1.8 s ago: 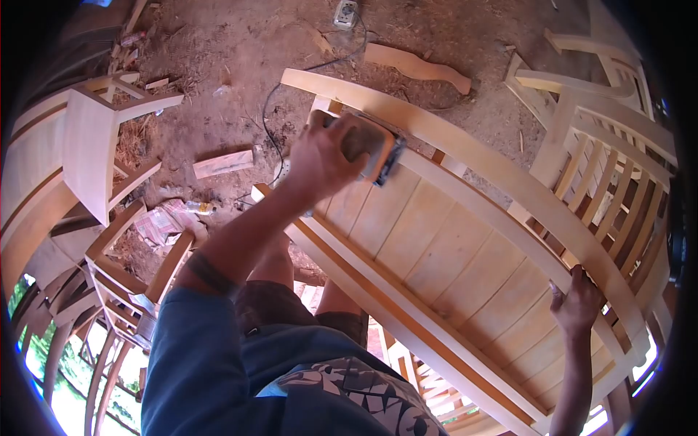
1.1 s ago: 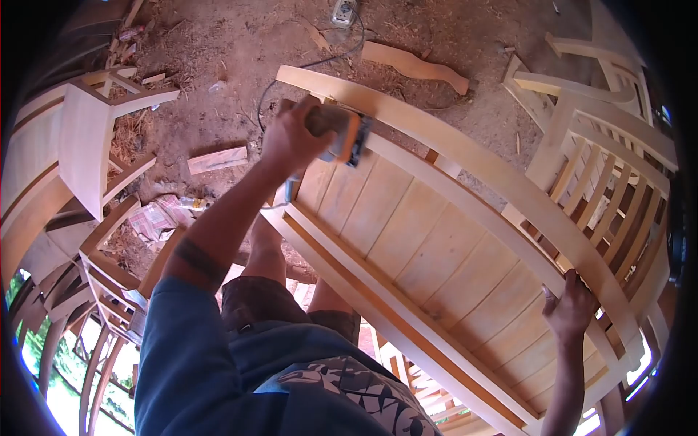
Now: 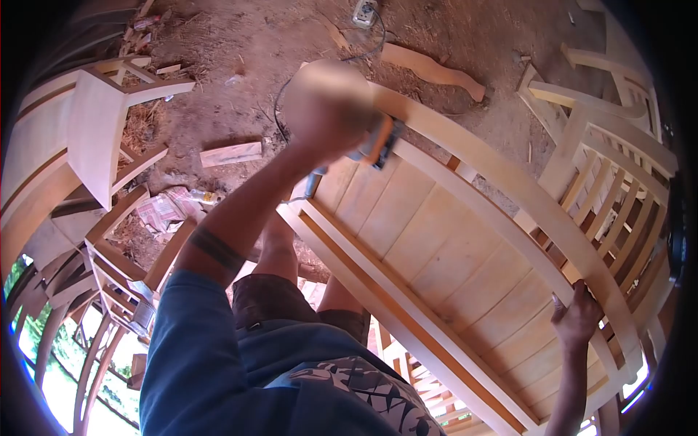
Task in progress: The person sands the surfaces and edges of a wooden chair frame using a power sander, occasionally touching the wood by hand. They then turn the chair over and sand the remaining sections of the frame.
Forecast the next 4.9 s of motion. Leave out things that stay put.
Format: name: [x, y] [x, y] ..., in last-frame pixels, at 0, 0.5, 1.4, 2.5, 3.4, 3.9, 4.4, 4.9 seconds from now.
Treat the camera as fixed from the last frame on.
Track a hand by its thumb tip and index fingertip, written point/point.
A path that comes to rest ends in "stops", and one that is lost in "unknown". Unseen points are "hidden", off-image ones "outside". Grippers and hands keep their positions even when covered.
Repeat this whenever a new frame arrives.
orange and grey power sander: [368, 136] [331, 120] [352, 127] [309, 126] [329, 122] [311, 117] [324, 117] [323, 120]
left hand: [359, 133]/[354, 103] [325, 118]/[317, 96] [345, 122]/[336, 99] [304, 121]/[295, 103] [321, 119]/[314, 94] [307, 115]/[300, 96] [316, 111]/[312, 89] [316, 116]/[310, 96]
right hand: [557, 295]/[577, 285] [561, 304]/[575, 290] [300, 198]/[284, 157] [279, 209]/[268, 192] [559, 294]/[577, 282] [553, 291]/[576, 281] stops

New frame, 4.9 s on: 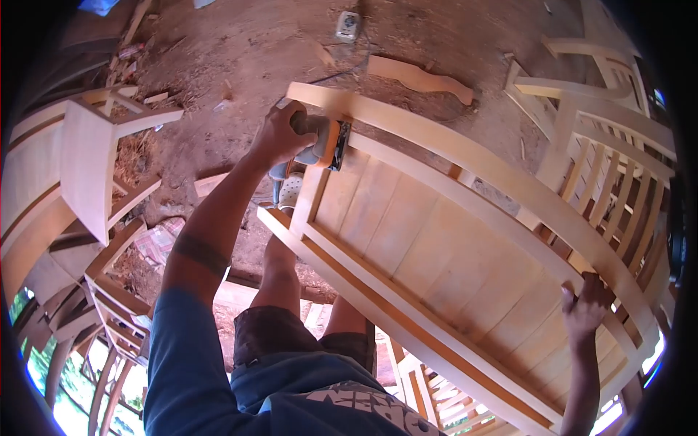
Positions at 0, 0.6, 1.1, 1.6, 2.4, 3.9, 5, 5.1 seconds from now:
orange and grey power sander: [318, 141] [486, 222] [369, 157] [459, 216] [606, 364] hidden hidden hidden
left hand: [311, 137]/[303, 117] [473, 223]/[480, 189] [362, 157]/[355, 128] [447, 224]/[453, 185] [602, 368]/[625, 349] unknown
right hand: [565, 286]/[585, 273] [565, 284]/[589, 274] [563, 284]/[585, 275] [564, 285]/[580, 276] [604, 382]/[627, 375] [611, 394]/[615, 388] stops

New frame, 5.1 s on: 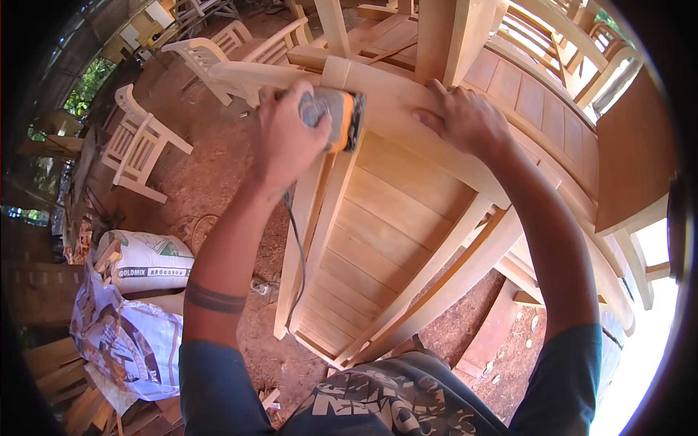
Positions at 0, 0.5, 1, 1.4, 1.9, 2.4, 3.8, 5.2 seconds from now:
orange and grey power sander: [330, 118] [330, 111] [341, 98] [295, 142] [276, 292] [285, 435] outside [310, 367]
left hand: [323, 117]/[310, 94] [324, 110]/[308, 86] [332, 91]/[316, 67] [293, 145]/[276, 126] [271, 293]/[255, 287] [275, 431]/[278, 435] outside [317, 371]/[302, 369]
right hand: [416, 114]/[434, 86] [417, 111]/[436, 83] [418, 106]/[435, 87] [421, 104]/[435, 87] [328, 134]/[321, 95] [316, 288]/[301, 262] outside [304, 311]/[293, 306]

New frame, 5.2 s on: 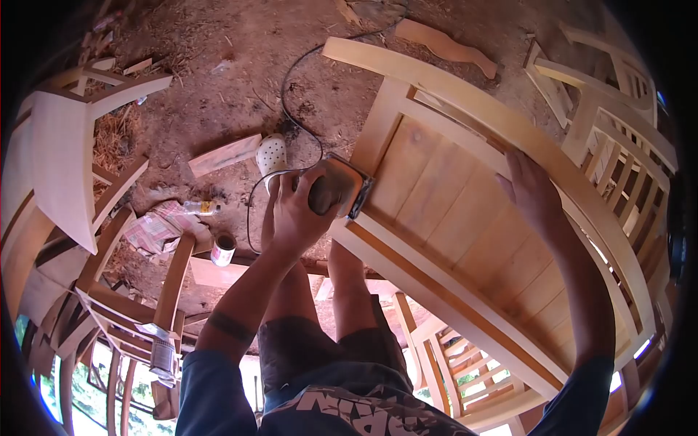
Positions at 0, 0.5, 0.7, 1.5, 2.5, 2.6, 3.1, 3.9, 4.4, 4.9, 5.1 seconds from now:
orange and grey power sander: [337, 186] [367, 94] [349, 169] [338, 184] [349, 108] [345, 126] [344, 154] [338, 185] [338, 185] [320, 194] [313, 214]
left hand: [331, 203]/[320, 169] [360, 103]/[349, 64] [344, 184]/[330, 146] [333, 197]/[322, 162] [344, 114]/[328, 75] [342, 134]/[328, 95] [339, 165]/[328, 127] [332, 199]/[322, 165] [330, 202]/[322, 168] [313, 212]/[302, 181] [309, 231]/[297, 202]

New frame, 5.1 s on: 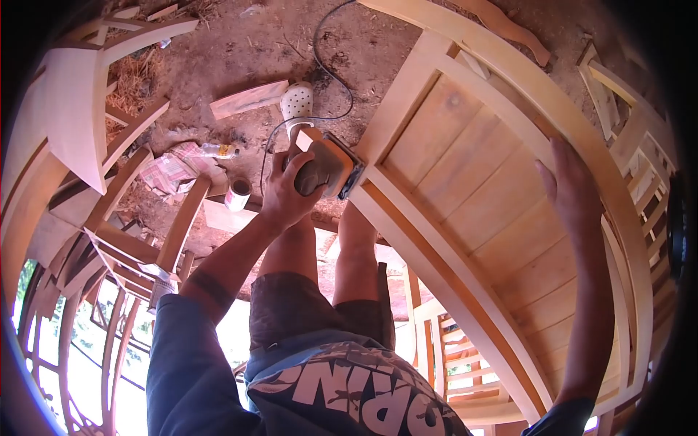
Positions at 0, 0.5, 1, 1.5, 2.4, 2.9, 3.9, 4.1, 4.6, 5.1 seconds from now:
orange and grey power sander: [326, 168] [324, 162] [322, 155] [336, 161] [339, 164] [411, 57] [415, 21] [417, 32] [408, 55] [414, 40]
left hand: [320, 185]/[310, 152] [320, 177]/[309, 144] [316, 171]/[307, 137] [326, 179]/[320, 143] [330, 182]/[319, 147] [405, 61]/[390, 12] [406, 24]/outside [410, 32]/outside [399, 63]/[391, 15] [404, 45]/outside

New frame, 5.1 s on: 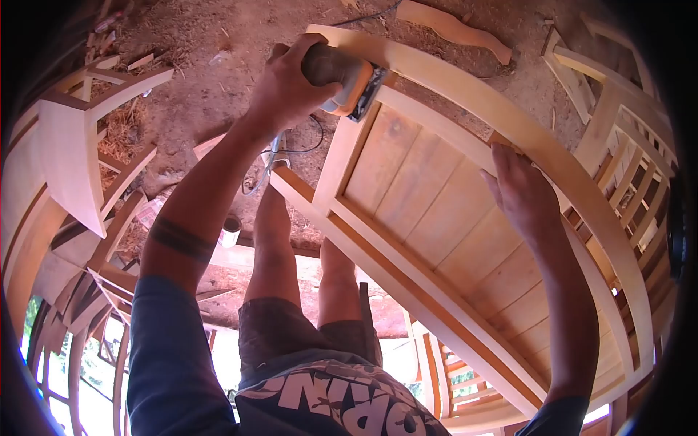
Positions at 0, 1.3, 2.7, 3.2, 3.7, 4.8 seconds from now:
orange and grey power sander: [342, 81] [309, 79] [324, 80] [310, 129] [323, 111] [317, 95]
left hand: [333, 87]/[322, 42] [304, 79]/[295, 42] [311, 76]/[308, 44] [301, 136]/[289, 98] [313, 120]/[297, 81] [318, 106]/[300, 65]

